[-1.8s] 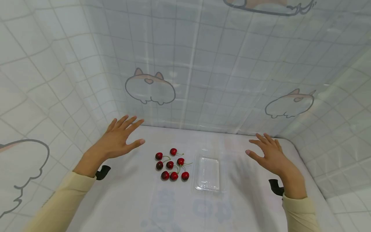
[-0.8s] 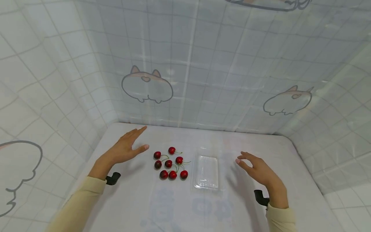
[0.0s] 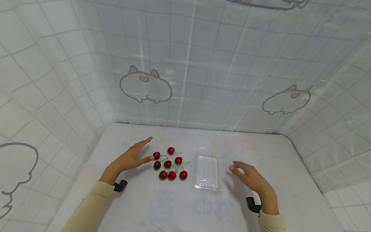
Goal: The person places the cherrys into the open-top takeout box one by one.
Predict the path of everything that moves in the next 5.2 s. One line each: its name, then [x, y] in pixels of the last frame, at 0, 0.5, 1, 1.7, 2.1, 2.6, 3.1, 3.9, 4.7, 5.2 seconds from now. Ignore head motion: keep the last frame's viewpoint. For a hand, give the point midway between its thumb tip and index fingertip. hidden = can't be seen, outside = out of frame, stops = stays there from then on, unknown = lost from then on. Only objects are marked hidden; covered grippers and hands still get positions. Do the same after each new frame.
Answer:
pair of cherries joined by stems: [157, 160] [157, 161] [158, 162] [160, 160] [157, 163] [157, 163] [157, 162] [169, 156] [206, 160] [208, 163]
left hand: [147, 149] [151, 155] [152, 159] [156, 166] [155, 166] [153, 164] [152, 161] [167, 155] [205, 159] [208, 163]
right hand: [227, 167] [225, 169] [223, 170] [223, 170] [222, 170] [221, 171] [220, 171] stops

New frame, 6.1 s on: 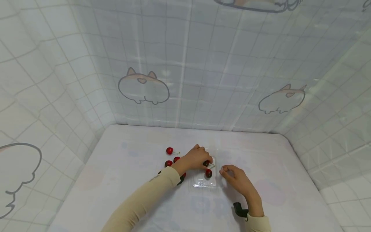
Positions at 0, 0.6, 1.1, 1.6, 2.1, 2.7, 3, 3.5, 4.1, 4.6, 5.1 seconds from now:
single red cherry: [169, 151] [169, 151] [169, 151] [169, 151] [169, 151] [169, 151] [169, 151] [169, 151] [170, 149] [169, 147] [172, 143]
left hand: [205, 169] [200, 162] [194, 154] [179, 146] [166, 143] [162, 146] [164, 148] [168, 150] [168, 152] [167, 149] [170, 145]

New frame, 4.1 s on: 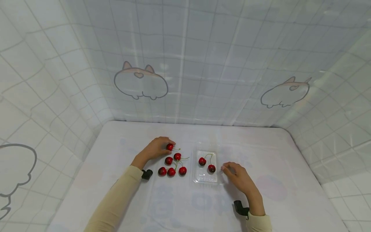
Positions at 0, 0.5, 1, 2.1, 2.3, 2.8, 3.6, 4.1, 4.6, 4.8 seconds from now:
single red cherry: [170, 147] [169, 144] [172, 140] [203, 149] [204, 152] [204, 154] stops
left hand: [167, 149] [167, 147] [169, 143] [201, 153] [202, 155] [203, 158] [204, 158] [203, 155] [192, 147] [187, 145]

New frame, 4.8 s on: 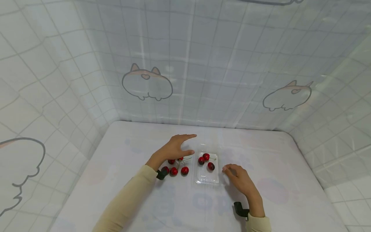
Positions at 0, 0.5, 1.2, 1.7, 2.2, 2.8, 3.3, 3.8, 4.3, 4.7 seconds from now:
single red cherry: [180, 159] [180, 159] [180, 159] [180, 159] [180, 155] [180, 155] [179, 153] [187, 148] [204, 149] [212, 155]
left hand: [190, 145] [179, 144] [173, 149] [178, 153] [179, 155] [178, 157] [178, 155] [186, 151] [204, 153] [211, 159]

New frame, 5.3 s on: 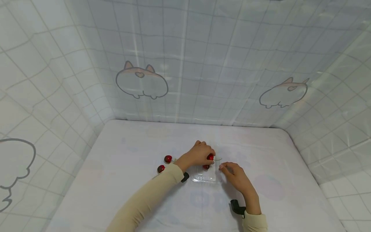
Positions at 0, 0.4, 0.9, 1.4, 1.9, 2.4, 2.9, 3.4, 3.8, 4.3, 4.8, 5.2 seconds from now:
pair of cherries joined by stems: [165, 164] [165, 164] [165, 164] [165, 164] [165, 164] [165, 164] [165, 164] [164, 162] [166, 162] [167, 159] [165, 158] [165, 155]
left hand: [209, 161] [209, 162] [203, 153] [189, 147] [174, 148] [165, 156] [160, 164] [162, 165] [162, 165] [166, 162] [165, 162] [164, 159]

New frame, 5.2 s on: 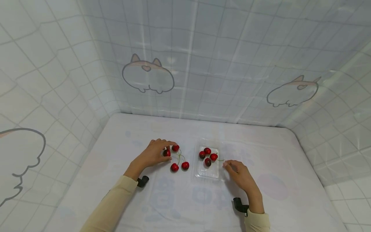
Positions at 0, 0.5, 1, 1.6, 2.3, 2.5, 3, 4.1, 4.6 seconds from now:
pair of cherries joined by stems: [171, 151] [174, 145] [184, 142] [199, 143] [213, 153] [214, 157] [214, 165] [212, 167] [211, 168]
pair of cherries joined by stems: [180, 166] [180, 161] [182, 157] stops
left hand: [168, 154] [172, 149] [180, 147] [196, 149] [209, 160] [210, 164] [211, 174] [208, 174] [206, 165]

